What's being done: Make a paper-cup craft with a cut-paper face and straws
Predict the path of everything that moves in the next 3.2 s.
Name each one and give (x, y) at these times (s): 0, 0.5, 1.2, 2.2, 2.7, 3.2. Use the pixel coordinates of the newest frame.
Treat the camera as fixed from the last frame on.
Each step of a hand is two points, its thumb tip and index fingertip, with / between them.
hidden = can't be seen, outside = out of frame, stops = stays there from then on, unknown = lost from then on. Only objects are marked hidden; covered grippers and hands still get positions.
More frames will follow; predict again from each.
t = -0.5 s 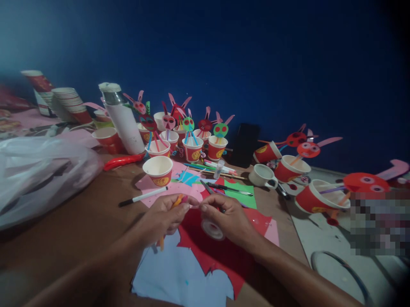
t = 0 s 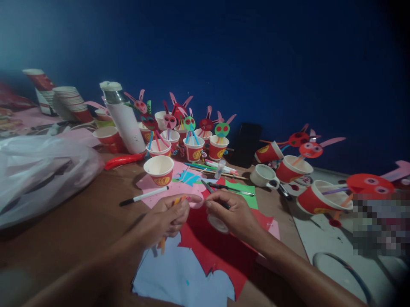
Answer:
orange straws: (168, 223) (169, 221) (169, 221) (190, 211) (191, 213) (194, 209)
clear tape roll: (218, 222) (221, 220) (219, 222) (211, 231) stops
left hand: (190, 202)/(198, 203) (183, 202)/(189, 207) (187, 202)/(193, 208) (193, 216)/(202, 207) (199, 217)/(214, 211) (195, 217)/(202, 204)
right hand: (207, 202)/(205, 207) (210, 200)/(208, 205) (209, 201)/(208, 206) (200, 210)/(199, 218) (202, 208)/(203, 219) (199, 209)/(200, 215)

